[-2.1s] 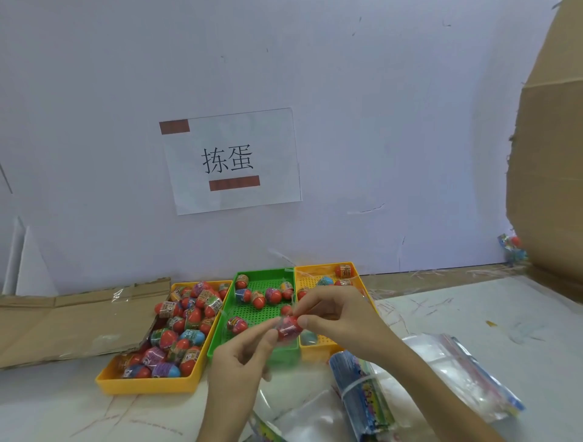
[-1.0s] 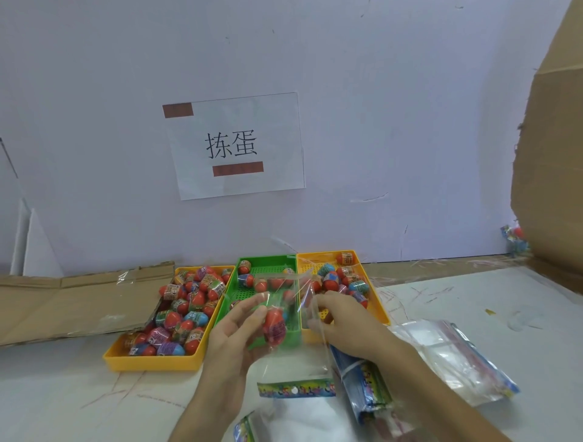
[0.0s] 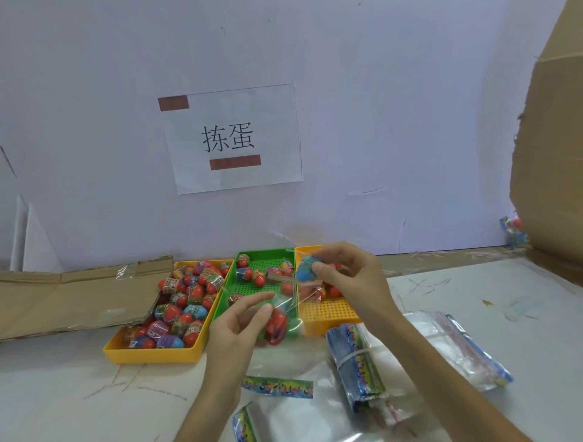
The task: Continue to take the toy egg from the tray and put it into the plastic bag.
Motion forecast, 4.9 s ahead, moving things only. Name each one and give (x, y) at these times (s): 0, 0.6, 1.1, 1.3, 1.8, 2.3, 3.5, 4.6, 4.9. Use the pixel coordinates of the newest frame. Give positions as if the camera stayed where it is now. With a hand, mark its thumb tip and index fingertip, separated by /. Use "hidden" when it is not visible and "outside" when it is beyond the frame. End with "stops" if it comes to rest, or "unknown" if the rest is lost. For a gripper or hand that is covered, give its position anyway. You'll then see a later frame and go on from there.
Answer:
clear plastic bag with colorful header: (281, 337) (276, 344) (276, 340) (280, 341) (285, 342) (287, 340) (285, 335) (285, 321) (288, 319)
red toy egg with pink wrapper: (276, 326) (276, 338) (281, 349) (283, 351) (288, 355) (284, 362) (277, 337) (275, 316) (277, 316)
blue toy egg: (307, 270) (295, 300) (289, 316) (285, 315) (290, 328) (287, 326) (296, 321) (303, 315) (302, 316)
left hand: (269, 307)/(274, 294) (263, 305)/(272, 295) (258, 302)/(267, 294) (273, 308)/(272, 295) (301, 345)/(291, 304) (300, 346)/(298, 331) (297, 342)/(292, 317) (278, 312)/(279, 301) (286, 330)/(277, 299)
right hand: (312, 264)/(313, 256) (296, 295)/(294, 289) (292, 319)/(286, 303) (288, 312)/(292, 309) (294, 309)/(292, 310) (295, 326)/(282, 314) (297, 317)/(287, 307) (297, 313)/(306, 307) (302, 316)/(306, 304)

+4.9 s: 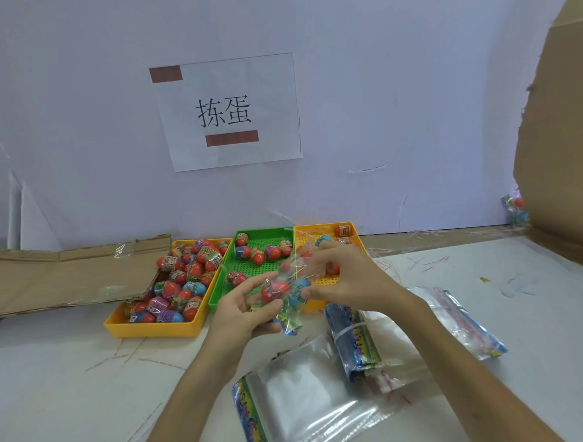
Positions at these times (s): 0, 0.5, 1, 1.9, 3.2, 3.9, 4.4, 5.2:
clear plastic bag with colorful header: (286, 293) (290, 288) (283, 270) (273, 281) (265, 280) (266, 286) (271, 290) (272, 294)
red toy egg with pink wrapper: (275, 291) (283, 290) (277, 276) (270, 294) (264, 308) (261, 304) (262, 313) (263, 317)
blue toy egg: (300, 291) (304, 292) (294, 277) (289, 292) (285, 291) (286, 292) (288, 305) (289, 311)
left hand: (284, 304)/(276, 275) (274, 291)/(280, 283) (261, 283)/(267, 275) (283, 294)/(278, 289) (272, 292)/(277, 285) (239, 267)/(261, 268) (244, 272)/(264, 268) (248, 272)/(271, 273)
right hand: (300, 291)/(304, 280) (303, 280)/(308, 282) (291, 249)/(310, 225) (280, 268)/(279, 263) (280, 272)/(282, 276) (287, 268)/(283, 276) (341, 284)/(336, 280) (332, 267)/(330, 230)

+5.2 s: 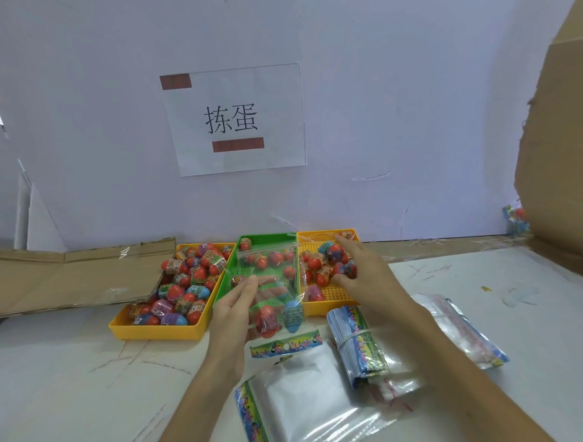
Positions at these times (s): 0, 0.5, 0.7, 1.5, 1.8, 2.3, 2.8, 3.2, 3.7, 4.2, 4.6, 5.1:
clear plastic bag with colorful header: (276, 299) (277, 301) (277, 301) (277, 299) (279, 301) (286, 303) stops
red toy egg with pink wrapper: (267, 322) (267, 322) (267, 322) (269, 322) (273, 322) (276, 319) (274, 321) (279, 324) (280, 327) (279, 328) (277, 325) (276, 324)
red toy egg with dark blue wrapper: hidden hidden hidden (334, 250) (323, 232) (299, 255) (281, 276) (272, 282) (283, 304) (283, 306) (280, 301) (278, 300)
red toy egg with dark blue wrapper: hidden hidden hidden hidden (346, 239) (321, 255) (303, 271) (301, 277) (304, 273) (291, 270) (292, 279) (292, 278)
left hand: (252, 277)/(275, 278) (253, 276)/(276, 280) (252, 276)/(273, 278) (256, 276)/(278, 275) (266, 281)/(284, 277) (275, 283)/(291, 278) (274, 283)/(290, 283) (282, 285)/(283, 287) (280, 291)/(288, 285) (279, 288)/(287, 285) (274, 285)/(283, 281) (273, 284)/(284, 281)
right hand: (335, 274)/(333, 237) (347, 263)/(337, 251) (349, 261)/(335, 262) (337, 235)/(339, 248) (330, 240)/(327, 222) (308, 259)/(301, 241) (295, 273)/(276, 258) (290, 279)/(271, 261) (283, 273)/(285, 269) (292, 262)/(291, 256) (293, 264)/(295, 260) (294, 262)/(295, 259)

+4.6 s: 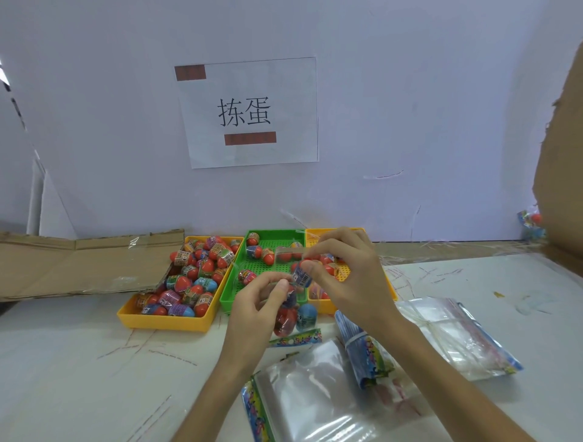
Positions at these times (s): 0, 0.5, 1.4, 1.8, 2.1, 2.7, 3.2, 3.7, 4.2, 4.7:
clear plastic bag with colorful header: (295, 301) (295, 302) (287, 296) (290, 291) (292, 288) (291, 287) (296, 298) (292, 289) (285, 283) (296, 293)
red toy egg with pink wrapper: (285, 321) (284, 320) (283, 316) (285, 310) (283, 304) (280, 307) (280, 309) (281, 308) (277, 304) (292, 315)
blue toy egg: (307, 316) (306, 315) (306, 311) (308, 304) (309, 303) (305, 304) (308, 318) (305, 310) (299, 299) (314, 308)
red toy egg with dark blue wrapper: (289, 297) (287, 296) (278, 288) (273, 283) (279, 283) (275, 278) (283, 289) (279, 281) (276, 283) (280, 296)
red toy egg with dark blue wrapper: (302, 275) (303, 275) (298, 285) (295, 276) (297, 275) (299, 274) (309, 284) (303, 282) (296, 276) (301, 288)
left hand: (283, 281)/(293, 277) (283, 280)/(294, 277) (267, 270)/(287, 271) (283, 275)/(285, 259) (298, 302)/(289, 277) (290, 284)/(288, 270) (296, 298)/(297, 280) (293, 285)/(289, 267) (272, 271)/(281, 262) (257, 272)/(268, 268)
right hand: (304, 261)/(306, 257) (305, 258)/(306, 255) (308, 250)/(313, 229) (294, 272)/(291, 271) (294, 273)/(297, 267) (293, 272)/(290, 266) (293, 288)/(296, 288) (304, 263)/(303, 269) (305, 257)/(307, 263) (307, 258)/(307, 264)

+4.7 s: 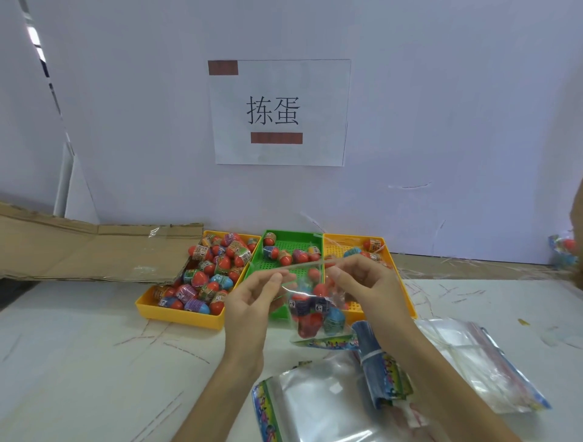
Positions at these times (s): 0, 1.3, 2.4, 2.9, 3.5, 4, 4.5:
clear plastic bag with colorful header: (315, 303) (264, 294) (297, 322) (297, 328) (312, 349) (315, 355) (317, 356)
red toy egg with pink wrapper: (310, 324) (264, 312) (284, 343) (285, 347) (301, 361) (303, 368) (303, 371)
blue toy egg: (333, 320) (290, 307) (311, 343) (311, 350) (323, 366) (324, 372) (325, 375)
red toy egg with dark blue wrapper: (300, 303) (247, 295) (283, 316) (285, 321) (307, 334) (310, 334) (310, 341)
red toy egg with dark blue wrapper: (321, 298) (266, 282) (307, 310) (308, 318) (323, 340) stops
left hand: (277, 277)/(288, 274) (231, 265)/(245, 260) (282, 274)/(296, 278) (283, 275)/(297, 281) (309, 291)/(327, 289) (310, 299)/(332, 301) (315, 303)/(327, 305)
right hand: (331, 269)/(329, 274) (301, 305)/(309, 323) (326, 271)/(321, 288) (326, 275)/(328, 271) (315, 290)/(312, 284) (315, 292)/(313, 291) (325, 288)/(323, 295)

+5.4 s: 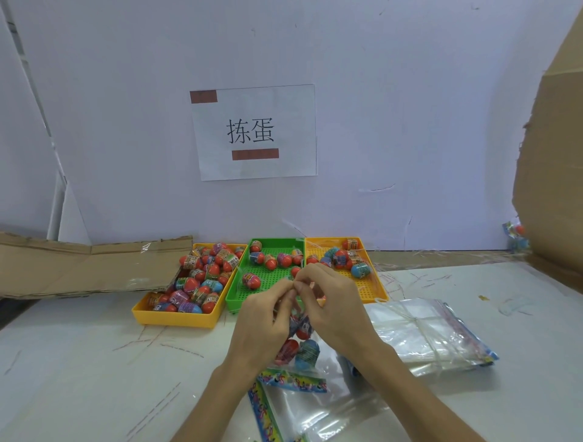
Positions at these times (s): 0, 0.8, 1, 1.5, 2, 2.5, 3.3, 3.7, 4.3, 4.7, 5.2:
clear plastic bag with colorful header: (298, 339) (302, 341) (298, 333) (272, 310) (279, 317) (287, 311) (310, 308) (303, 303) (308, 312) (305, 313) (310, 317)
red toy egg with pink wrapper: (288, 351) (291, 352) (287, 345) (261, 328) (267, 332) (278, 328) (300, 317) (293, 312) (299, 321) (294, 320) (299, 324)
blue toy egg: (308, 355) (310, 355) (305, 349) (281, 325) (287, 332) (300, 326) (324, 314) (317, 310) (321, 318) (318, 318) (324, 321)
red toy egg with dark blue wrapper: (294, 324) (296, 324) (290, 316) (257, 305) (266, 309) (271, 308) (295, 298) (287, 290) (290, 297) (283, 296) (289, 303)
red toy egg with dark blue wrapper: (305, 328) (310, 326) (304, 320) (275, 298) (284, 305) (294, 299) (314, 289) (310, 287) (312, 292) stops
thin clear adhesive backing strip: hidden (313, 285) (311, 278) (395, 264) (416, 259) hidden hidden hidden hidden hidden hidden
left hand: (295, 291)/(305, 293) (297, 291)/(308, 293) (287, 284)/(301, 289) (237, 270)/(254, 276) (250, 270)/(265, 276) (254, 268)/(269, 271) (292, 283)/(295, 279) (281, 274)/(284, 276) (316, 289)/(312, 267) (303, 288)/(312, 272) (297, 280)/(315, 268)
right hand: (298, 279)/(296, 286) (318, 268)/(318, 274) (320, 267)/(321, 271) (418, 268)/(405, 260) (436, 254)/(428, 284) (352, 255)/(357, 264) (318, 281)/(325, 280) (319, 276)/(313, 268) (321, 279)/(317, 278) (319, 277)/(315, 278) (324, 276)/(322, 276)

